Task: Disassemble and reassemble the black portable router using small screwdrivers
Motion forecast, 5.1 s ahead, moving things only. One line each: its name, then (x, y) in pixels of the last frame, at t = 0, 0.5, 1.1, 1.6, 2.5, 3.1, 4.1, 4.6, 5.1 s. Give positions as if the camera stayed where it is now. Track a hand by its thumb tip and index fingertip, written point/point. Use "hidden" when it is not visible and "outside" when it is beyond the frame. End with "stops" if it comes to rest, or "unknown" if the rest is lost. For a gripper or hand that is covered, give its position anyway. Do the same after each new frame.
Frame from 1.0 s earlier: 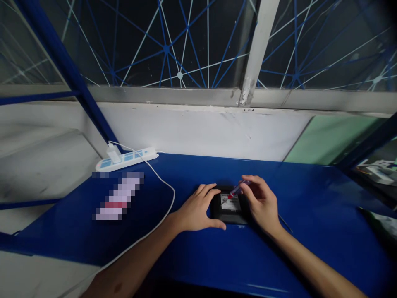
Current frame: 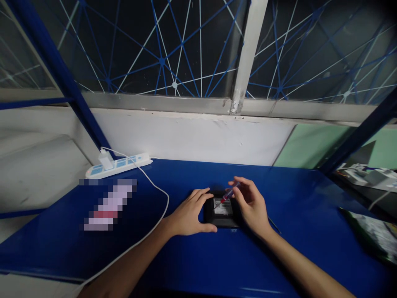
small red and blue screwdriver: (227, 195) (226, 197) (225, 196) (226, 198) (239, 197) (241, 210) stops
green and black screwdriver: (273, 223) (273, 223) (273, 223) (273, 223) (256, 197) (249, 188) (252, 191) (254, 193) (268, 203)
left hand: (216, 234)/(214, 197) (215, 232)/(216, 198) (213, 231)/(215, 198) (215, 232)/(215, 198) (210, 230)/(210, 192) (210, 229)/(210, 192) (210, 230)/(211, 193) (212, 229)/(211, 193) (212, 233)/(212, 193)
right hand: (235, 189)/(234, 180) (233, 191)/(230, 182) (232, 188)/(230, 183) (230, 187)/(229, 179) (236, 194)/(235, 188) (248, 189)/(247, 180) (250, 181)/(254, 170) (252, 183)/(256, 174) (271, 200)/(280, 192)

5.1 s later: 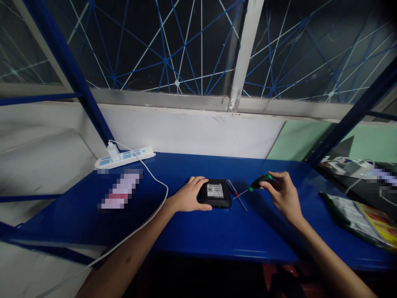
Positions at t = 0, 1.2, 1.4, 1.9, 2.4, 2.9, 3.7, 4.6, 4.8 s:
green and black screwdriver: (257, 184) (254, 200) (255, 200) (264, 201) (253, 186) hidden hidden hidden hidden
right hand: (261, 182)/(268, 176) (261, 204)/(257, 198) (261, 202)/(256, 197) (270, 205)/(270, 198) (252, 188)/(258, 188) (220, 199)/(219, 179) (218, 202)/(218, 174) (215, 179)/(219, 185) (219, 199)/(219, 181)

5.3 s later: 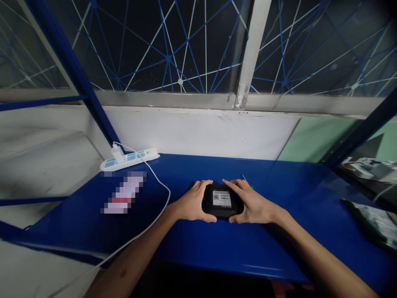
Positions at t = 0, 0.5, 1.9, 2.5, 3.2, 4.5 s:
black router cover with label and metal plate: (222, 200) (222, 199) (226, 194) (224, 190) (223, 186) (218, 183)
left hand: (214, 223)/(214, 183) (213, 224)/(206, 172) (228, 216)/(234, 180) (226, 211)/(232, 172) (225, 206)/(222, 166) (214, 201)/(212, 161)
right hand: (232, 222)/(223, 180) (231, 217)/(225, 175) (232, 214)/(228, 172) (230, 214)/(233, 167) (225, 214)/(229, 168) (236, 189)/(234, 167)

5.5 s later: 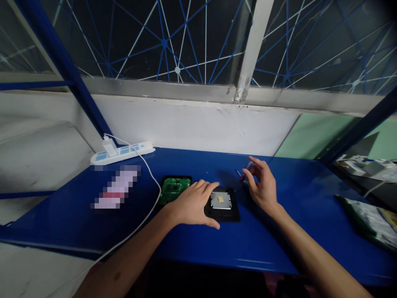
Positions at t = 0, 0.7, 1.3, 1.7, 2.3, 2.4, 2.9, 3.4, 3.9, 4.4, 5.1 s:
small red and blue screwdriver: (246, 172) (239, 177) (237, 177) (238, 180) (237, 181) (236, 181) (238, 178) (237, 178) (239, 175) (240, 175) (238, 178)
right hand: (245, 170)/(248, 157) (240, 175)/(243, 162) (240, 176)/(240, 164) (242, 170)/(243, 166) (240, 175)/(241, 173) (241, 172)/(238, 169) (243, 170)/(241, 166) (241, 172)/(242, 166) (246, 168)/(242, 161) (244, 171)/(240, 163) (238, 176)/(235, 167)

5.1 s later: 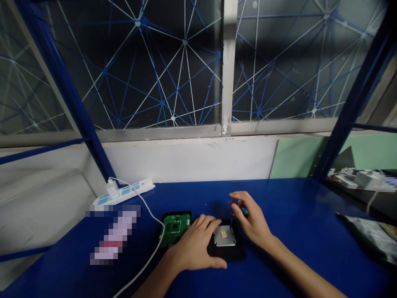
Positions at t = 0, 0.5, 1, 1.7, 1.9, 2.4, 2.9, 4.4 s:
left hand: (227, 273)/(223, 223) (226, 273)/(224, 223) (227, 273)/(224, 224) (226, 273)/(223, 224) (226, 272)/(224, 224) (227, 273)/(224, 225) (227, 274)/(224, 225) (226, 247)/(221, 221)

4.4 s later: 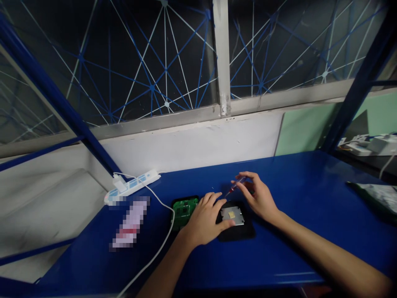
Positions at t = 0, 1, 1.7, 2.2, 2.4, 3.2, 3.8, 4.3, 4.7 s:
small red and blue screwdriver: (234, 186) (240, 188) (240, 190) (242, 201) (242, 200) (239, 201) (242, 201) (240, 199) (240, 197)
left hand: (235, 224)/(228, 201) (232, 217)/(225, 200) (239, 250)/(232, 205) stops
right hand: (239, 184)/(239, 175) (238, 189)/(236, 180) (238, 189)/(236, 180) (243, 194)/(240, 189) (240, 192)/(243, 192) (237, 194)/(233, 193) (237, 193)/(239, 192) (238, 194)/(238, 189) (237, 193)/(237, 186)

